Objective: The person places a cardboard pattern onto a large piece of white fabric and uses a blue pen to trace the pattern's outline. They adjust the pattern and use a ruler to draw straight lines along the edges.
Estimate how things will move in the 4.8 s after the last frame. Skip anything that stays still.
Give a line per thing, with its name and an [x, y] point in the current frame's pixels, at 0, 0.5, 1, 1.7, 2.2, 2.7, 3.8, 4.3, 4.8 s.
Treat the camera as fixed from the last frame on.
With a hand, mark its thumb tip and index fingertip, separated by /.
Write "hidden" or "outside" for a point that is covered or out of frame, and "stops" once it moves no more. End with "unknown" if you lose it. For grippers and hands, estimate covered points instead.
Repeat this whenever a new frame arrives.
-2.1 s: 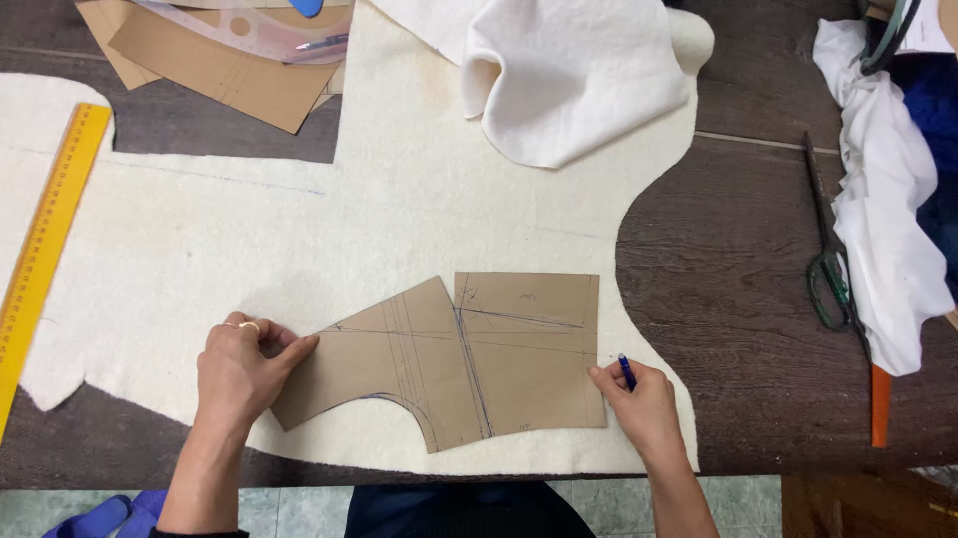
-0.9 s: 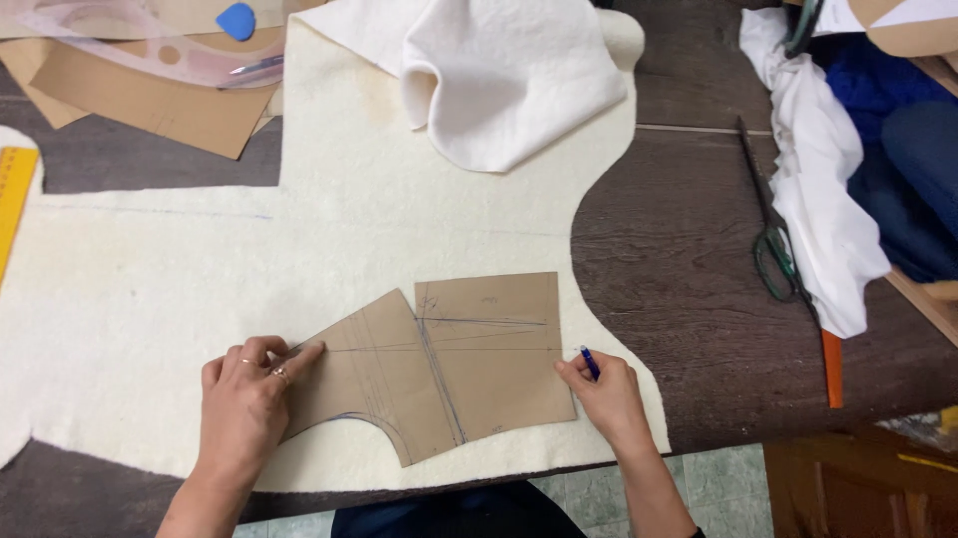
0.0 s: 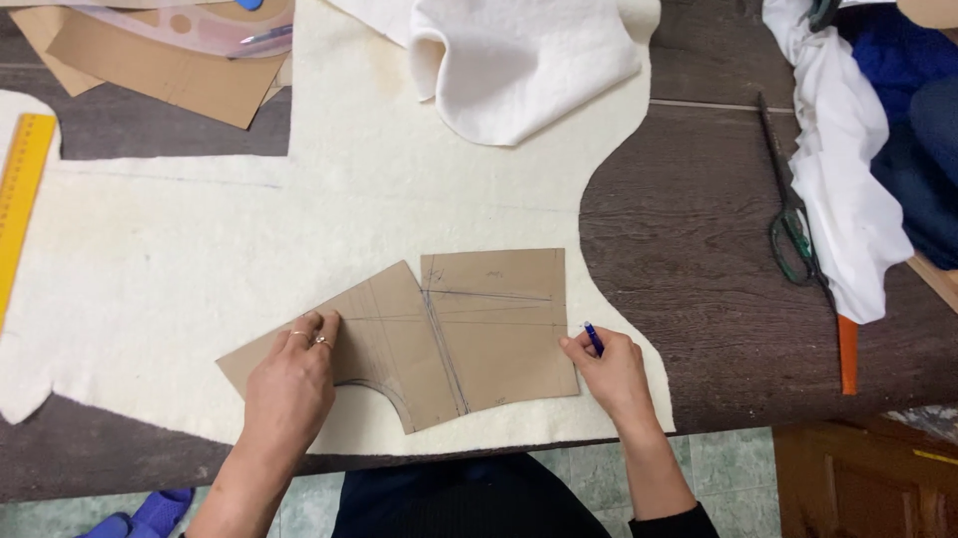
blue pen: [594, 339] [595, 341] [596, 340] [591, 340] [640, 327] [452, 321] [645, 197] [689, 48] outside
left hand: [311, 357]/[330, 312] [421, 369]/[352, 317] [408, 375]/[357, 310] [414, 376]/[388, 306] [421, 379]/[392, 307] [423, 380]/[393, 307] [420, 380]/[397, 305] [374, 344]/[394, 303] [374, 371]/[385, 313]
right hand: [563, 341]/[579, 360] [566, 344]/[574, 353] [568, 344]/[576, 354] [563, 341]/[583, 361] [623, 296]/[599, 328] [433, 333]/[417, 310] [616, 179]/[618, 176] [666, 44]/[665, 48] outside

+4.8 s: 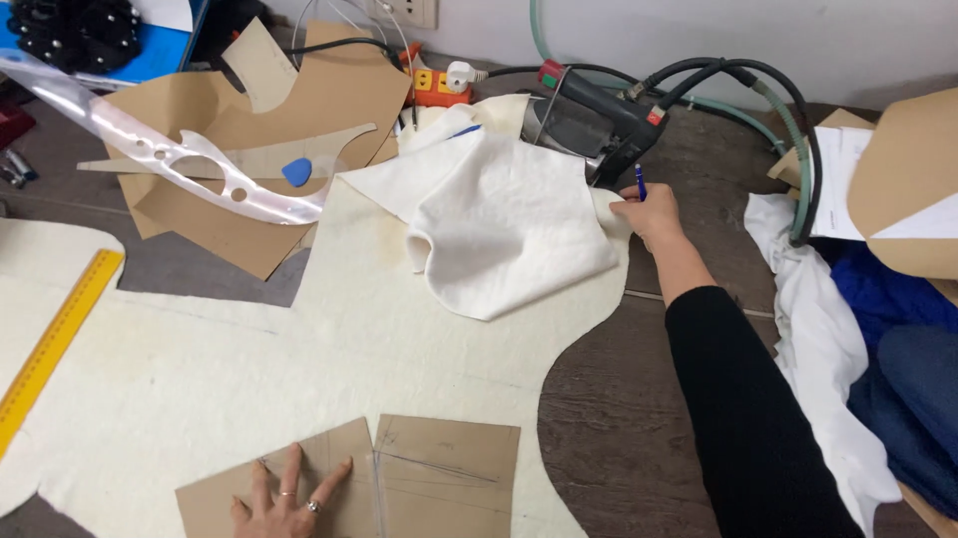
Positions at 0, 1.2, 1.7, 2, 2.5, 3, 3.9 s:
blue pen: [641, 184] [568, 179] [555, 195] [603, 259] [440, 527] [424, 529] [369, 525]
brown cardboard pattern with pen lines: [367, 486] [367, 507] [376, 511] [375, 502] [386, 496] [385, 506] [376, 492]
dark wooden block: hidden [517, 193] [519, 191] [537, 227] [420, 504] [413, 511] [356, 519]
left hand: [316, 522]/[343, 459] outside/[345, 466] outside/[347, 463] outside/[345, 462] outside/[301, 457] outside/[291, 460] outside/[222, 497]
right hand: [612, 206]/[621, 199] [551, 200]/[563, 179] [539, 219]/[559, 187] [574, 276]/[597, 235] outside/[447, 503] outside/[428, 502] outside/[374, 494]

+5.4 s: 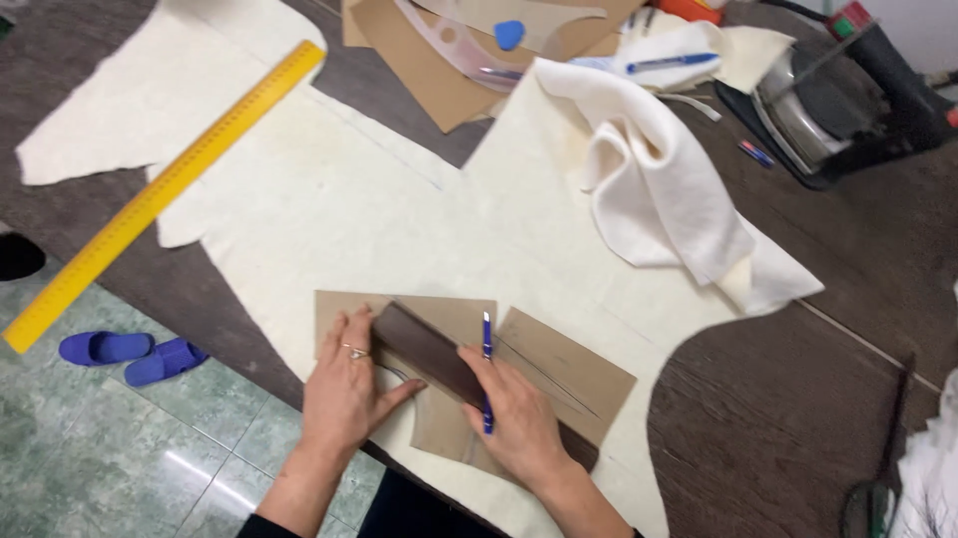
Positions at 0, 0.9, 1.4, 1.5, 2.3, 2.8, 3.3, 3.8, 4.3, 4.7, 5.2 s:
blue pen: [486, 374] [484, 364] [484, 362] [486, 362] [332, 269] [267, 299] [266, 320] stops
brown cardboard pattern with pen lines: [467, 386] [490, 404] stops
dark wooden block: [476, 381] [442, 364] [439, 361] [441, 362] [420, 375] stops
left hand: [426, 389]/[370, 311] [363, 361]/[361, 315] [352, 358]/[356, 310] [353, 358]/[354, 310] [345, 345]/[335, 299] [385, 353]/[358, 319] [389, 358]/[376, 334] [392, 362]/[379, 336] [390, 361]/[380, 339] stops
right hand: [462, 408]/[461, 351] [456, 398]/[455, 348] [460, 395]/[455, 348] [461, 396]/[458, 349] [304, 280]/[302, 274] [252, 324]/[265, 326] [250, 346]/[266, 346] stops

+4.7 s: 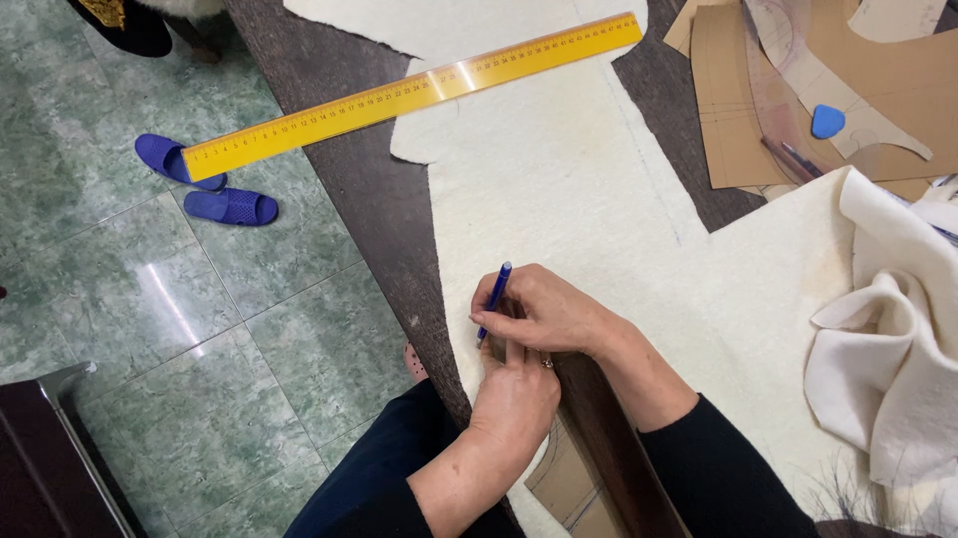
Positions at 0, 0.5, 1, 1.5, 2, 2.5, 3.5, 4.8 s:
blue pen: [494, 300] [492, 304] [496, 299] [502, 293] [497, 301] [503, 291] [504, 291] [522, 272]
right hand: [474, 320]/[476, 324] [472, 322]/[474, 324] [477, 316]/[479, 320] [483, 308]/[485, 313] [478, 314]/[481, 320] [485, 304]/[487, 309] [485, 304]/[490, 313] [501, 285]/[502, 289]

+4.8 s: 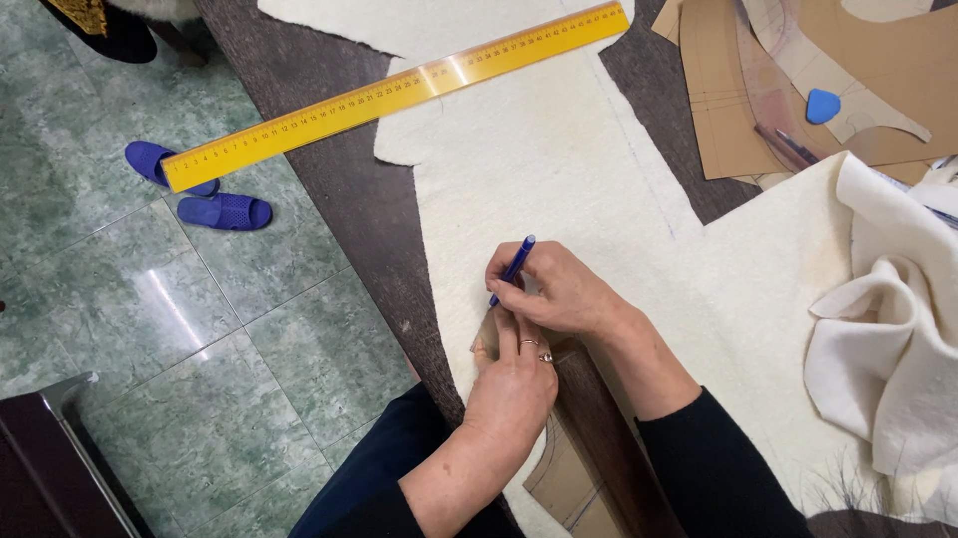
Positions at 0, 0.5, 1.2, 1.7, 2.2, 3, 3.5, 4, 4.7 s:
blue pen: [512, 271] [516, 265] [518, 264] [518, 262] [522, 258] [531, 247] [535, 246] [534, 246] [577, 277]
left hand: [533, 374]/[531, 364] [539, 369]/[527, 322] [538, 368]/[532, 322] [534, 370]/[538, 335] [535, 368]/[538, 336] [528, 360]/[534, 319] [538, 357]/[531, 319] [536, 356]/[531, 319] [530, 356]/[524, 313]
right hand: [491, 285]/[493, 288] [497, 278]/[497, 283] [498, 277]/[498, 281] [498, 274]/[499, 280] [504, 269]/[505, 276] [509, 258]/[509, 262] [515, 255]/[514, 262] [513, 256]/[512, 261] [551, 278]/[542, 275]

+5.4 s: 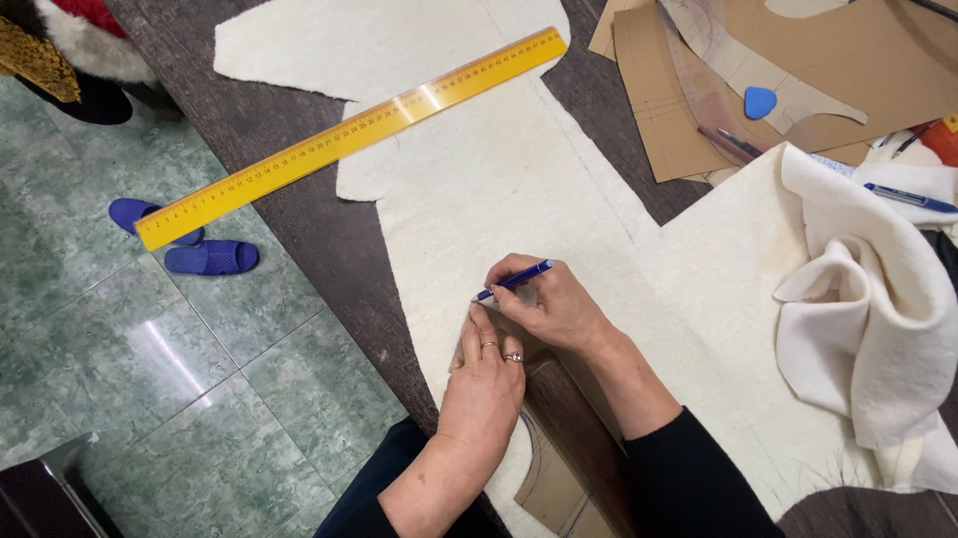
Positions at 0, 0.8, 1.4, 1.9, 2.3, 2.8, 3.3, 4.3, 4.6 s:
blue pen: [513, 279] [526, 294] [524, 295] [526, 296] [531, 297] [534, 296] [540, 299] [558, 305] [565, 306]
left hand: [506, 361]/[497, 331] [500, 365]/[491, 320] [503, 360]/[493, 316] [503, 361]/[494, 317] [502, 362]/[494, 317] [503, 358]/[497, 315] [505, 361]/[506, 312] [502, 364]/[506, 321] [504, 367]/[507, 321]
right hand: [493, 289]/[489, 288] [506, 298]/[500, 298] [504, 299]/[498, 298] [510, 301]/[500, 300] [516, 303]/[508, 299] [519, 303]/[508, 300] [526, 306]/[515, 304] [543, 312]/[530, 310] [549, 313]/[539, 312]

